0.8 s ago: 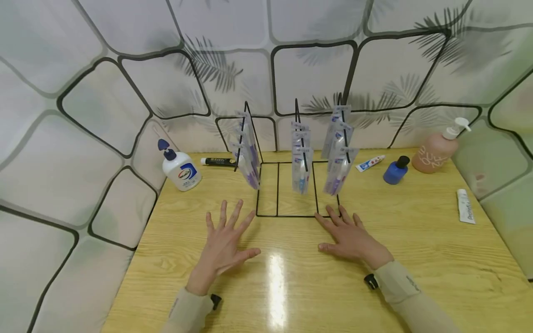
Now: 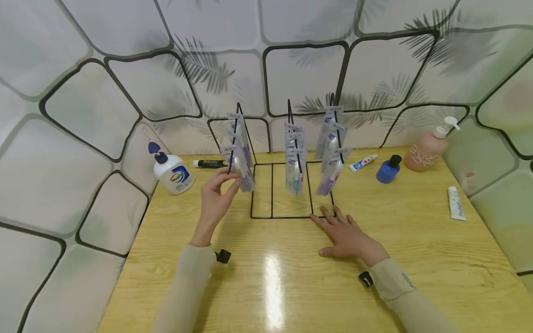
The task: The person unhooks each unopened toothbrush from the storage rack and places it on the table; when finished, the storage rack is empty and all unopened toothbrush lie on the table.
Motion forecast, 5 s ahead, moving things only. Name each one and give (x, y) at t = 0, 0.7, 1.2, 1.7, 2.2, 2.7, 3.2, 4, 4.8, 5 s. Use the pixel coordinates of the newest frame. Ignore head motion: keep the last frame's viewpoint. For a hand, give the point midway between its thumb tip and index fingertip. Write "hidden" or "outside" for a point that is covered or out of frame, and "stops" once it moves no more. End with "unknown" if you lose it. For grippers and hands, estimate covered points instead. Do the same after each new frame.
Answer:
packaged purple toothbrush: (242, 170) (265, 189) (236, 226) (196, 229) (195, 230) (192, 224) stops
packaged purple toothbrush: (241, 146) (241, 146) (241, 146) (241, 146) (241, 146) (241, 146) (245, 160) (258, 186) (207, 227) (205, 229)
left hand: (240, 179) (260, 194) (234, 217) (195, 219) (192, 218) (221, 186) (240, 167) (251, 188) (205, 217) (203, 217)

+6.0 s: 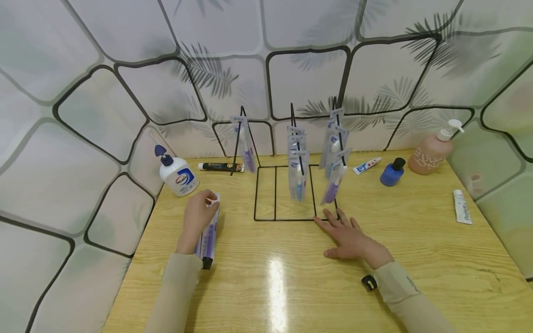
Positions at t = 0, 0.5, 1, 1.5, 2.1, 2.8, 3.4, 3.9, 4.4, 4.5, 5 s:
packaged purple toothbrush: (246, 145) (246, 145) (252, 149) (253, 189) (225, 227) stops
left hand: (218, 201) (238, 158) (250, 153) (250, 185) (224, 217) (221, 219) (264, 215) (284, 229) unknown
right hand: (318, 234) (318, 234) (319, 234) (319, 233) (318, 234) (318, 233) (318, 234) (319, 234) (303, 208) (300, 202) (295, 188)

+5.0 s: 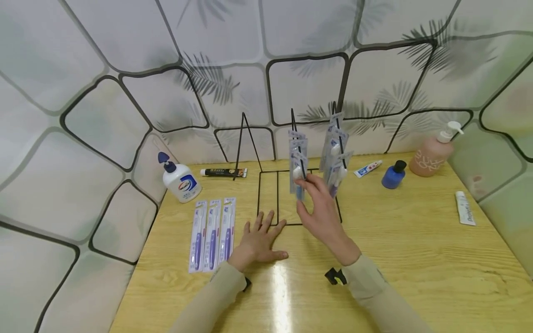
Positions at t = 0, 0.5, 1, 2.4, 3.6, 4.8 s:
packaged blue toothbrush: (299, 178) (315, 193) (376, 210) (368, 230) stops
packaged blue toothbrush: (298, 152) (298, 152) (298, 152) (298, 152) (290, 167) (362, 215)
right hand: (297, 191) (316, 206) (377, 207) (360, 216) (290, 180) (366, 213)

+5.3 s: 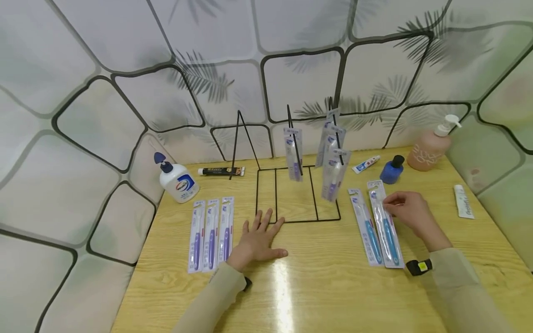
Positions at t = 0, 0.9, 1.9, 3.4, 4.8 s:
packaged purple toothbrush: (294, 154) (294, 154) (294, 154) (398, 213) (396, 228)
right hand: (383, 203) (378, 204) (286, 175) (401, 207) (381, 202)

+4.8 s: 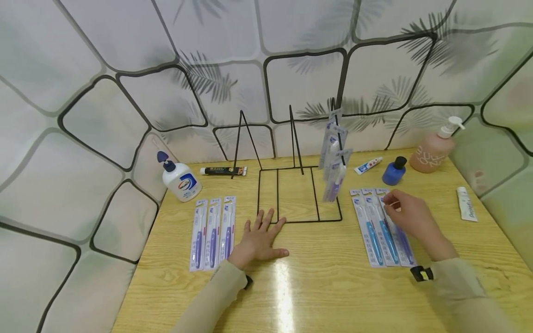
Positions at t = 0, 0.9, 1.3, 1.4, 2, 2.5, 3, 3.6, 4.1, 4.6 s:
packaged purple toothbrush: (398, 229) (386, 226) stops
packaged purple toothbrush: (336, 177) (337, 183) (358, 192) (367, 191) (419, 220) (411, 227) stops
packaged blue toothbrush: (334, 146) (334, 146) (334, 146) (334, 146) (334, 146) (334, 146) (334, 146) (334, 146) (329, 160) (359, 170)
right hand: (383, 203) (338, 190) (362, 196) (373, 195) (417, 204) (409, 210) (409, 211) (349, 179) (331, 172) (362, 181)

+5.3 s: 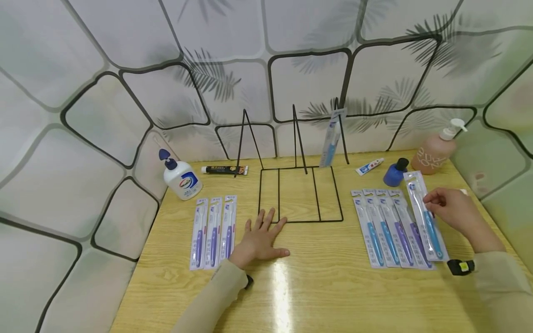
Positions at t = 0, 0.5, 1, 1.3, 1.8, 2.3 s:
packaged blue toothbrush: (426, 216) (427, 227) stops
right hand: (424, 203) (425, 214) (424, 211) (388, 184) (334, 160) unknown

